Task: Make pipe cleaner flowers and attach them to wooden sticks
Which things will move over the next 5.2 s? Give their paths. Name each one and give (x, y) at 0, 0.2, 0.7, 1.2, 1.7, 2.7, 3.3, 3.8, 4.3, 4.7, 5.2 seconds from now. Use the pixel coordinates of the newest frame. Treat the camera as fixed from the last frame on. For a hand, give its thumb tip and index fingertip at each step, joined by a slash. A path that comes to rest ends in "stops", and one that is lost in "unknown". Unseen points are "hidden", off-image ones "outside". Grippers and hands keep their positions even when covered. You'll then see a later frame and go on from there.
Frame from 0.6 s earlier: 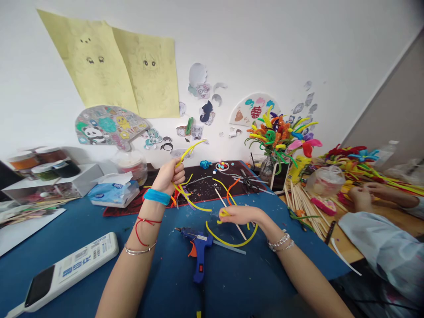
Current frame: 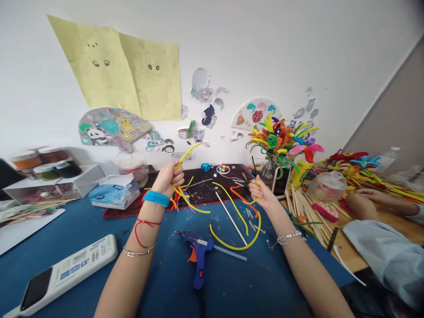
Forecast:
bunch of yellow pipe cleaners: (176, 174) (174, 174) (172, 172) (167, 166) (165, 161) (108, 152) (105, 151) (141, 164) (165, 158) (161, 154) (146, 149)
small curled yellow pipe cleaner: (257, 183) (262, 182) (255, 171) (239, 147) (237, 167) (235, 173) stops
long yellow pipe cleaner: (188, 184) (188, 184) (188, 184) (188, 184) (188, 184) (173, 185) (232, 164) (241, 205) (232, 205) stops
gray pipe cleaner: (201, 182) (201, 182) (201, 182) (201, 182) (201, 182) (201, 182) (201, 182) (201, 182) (201, 182) (188, 189) (225, 171)
left hand: (183, 162)/(180, 165) (181, 161)/(179, 164) (177, 161)/(177, 163) (173, 157)/(172, 159) (172, 153)/(171, 156) (110, 142)/(113, 143) (108, 139)/(109, 141) (148, 147)/(153, 152) (171, 153)/(169, 159) (166, 151)/(165, 157) (148, 145)/(151, 152)
right hand: (257, 175)/(258, 186) (261, 175)/(264, 187) (254, 162)/(255, 171) (234, 149)/(240, 154) (233, 169)/(237, 172) (179, 188)/(179, 188) (236, 170)/(234, 167) (232, 192)/(232, 197) (191, 173)/(186, 173) (189, 189)/(190, 189) (223, 170)/(223, 168)

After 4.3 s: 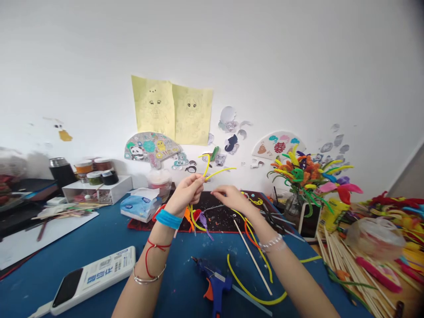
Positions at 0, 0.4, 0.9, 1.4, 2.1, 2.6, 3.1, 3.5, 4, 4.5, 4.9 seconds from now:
bunch of yellow pipe cleaners: (201, 181) (198, 178) (187, 172) (161, 171) (118, 170) (143, 170) (140, 169) (140, 170) (155, 169) (210, 179) (227, 194)
gray pipe cleaner: (213, 208) (207, 211) (245, 198) hidden hidden hidden hidden (181, 193) stops
left hand: (207, 177)/(203, 183) (203, 175)/(200, 180) (190, 169)/(190, 174) (165, 162)/(168, 168) (123, 157)/(130, 163) (144, 158)/(150, 165) (143, 158)/(148, 164) (144, 158)/(150, 164) (160, 159)/(163, 166) (214, 181)/(212, 186) (231, 194)/(231, 198)
right hand: (216, 196)/(210, 196) (209, 211)/(209, 212) (244, 197)/(244, 195) (250, 195)/(252, 193) (200, 180)/(199, 179) (193, 184)/(192, 181) unknown

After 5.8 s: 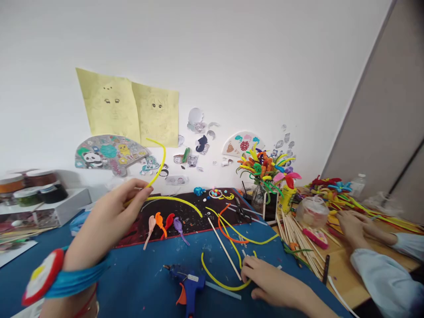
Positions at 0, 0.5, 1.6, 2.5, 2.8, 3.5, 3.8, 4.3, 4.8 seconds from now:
bunch of yellow pipe cleaners: (147, 189) (145, 193) (205, 222) (173, 233) (169, 228) (196, 260) (176, 250) (175, 248) (167, 237)
curved yellow pipe cleaner: (230, 288) (241, 201) (235, 230) stops
left hand: (153, 193)/(153, 191) (150, 199)/(150, 193) (204, 222)/(204, 223) (175, 232)/(175, 232) unknown
right hand: (254, 295)/(246, 286) (251, 220)/(249, 220) (225, 215)/(216, 219) (217, 222)/(211, 227) (221, 219)/(216, 218) (211, 226)/(205, 238) (207, 232)/(202, 248) (204, 238)/(201, 253) (224, 220)/(218, 219)

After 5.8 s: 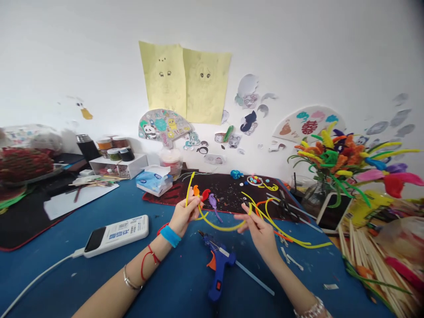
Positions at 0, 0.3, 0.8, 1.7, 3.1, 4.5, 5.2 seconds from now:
bunch of yellow pipe cleaners: (207, 221) (213, 242) (213, 245) (198, 236) (211, 253) (212, 236) (209, 245)
left hand: (201, 199)/(204, 204) (218, 213)/(219, 218) (220, 215)/(219, 219) (211, 209)/(207, 214) (226, 225)/(225, 228) (201, 205)/(213, 208) (210, 210)/(213, 208)
right hand: (247, 217)/(242, 206) (233, 227)/(227, 216) (228, 232)/(221, 222) (272, 214)/(271, 218) (226, 230)/(223, 235) (248, 216)/(246, 215) (242, 218)/(239, 218)

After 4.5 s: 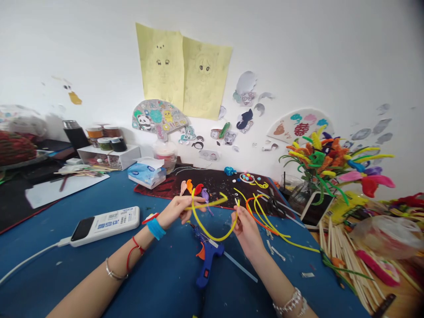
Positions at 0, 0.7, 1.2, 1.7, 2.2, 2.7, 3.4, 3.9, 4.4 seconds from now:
bunch of yellow pipe cleaners: (202, 228) (199, 235) (206, 253) (208, 248) (208, 228) (209, 219) (207, 229) (208, 236) (207, 236)
small red pom-pom: hidden hidden hidden hidden (252, 176) (249, 174) (265, 167) hidden hidden
left hand: (193, 197)/(204, 201) (201, 202)/(204, 201) (214, 220)/(217, 224) (215, 220)/(214, 225) (211, 212)/(208, 220) (212, 212)/(210, 220) (209, 207)/(206, 215) stops
right hand: (238, 210)/(236, 209) (232, 211)/(229, 212) (215, 227)/(215, 231) (216, 224)/(217, 227) (250, 177)/(249, 177) (248, 177)/(248, 177) (264, 166)/(262, 170) unknown

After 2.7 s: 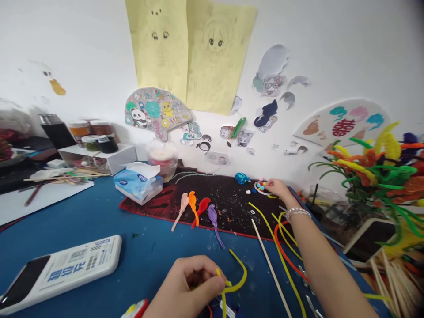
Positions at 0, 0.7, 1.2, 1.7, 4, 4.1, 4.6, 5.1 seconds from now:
bunch of yellow pipe cleaners: (224, 292) (220, 317) outside outside (226, 300) (229, 314) outside outside
small red pom-pom: (267, 184) (297, 180) hidden hidden hidden hidden hidden hidden
small orange pom-pom: hidden hidden hidden hidden (264, 184) (267, 184) outside outside
left hand: (230, 279)/(225, 288) (224, 267)/(218, 274) (224, 275)/(217, 277) (221, 273)/(215, 274) (227, 300)/(220, 298) (230, 306)/(223, 303) (228, 285)/(221, 290) (223, 274)/(212, 281)
right hand: (266, 188)/(266, 188) (297, 178)/(291, 183) unknown

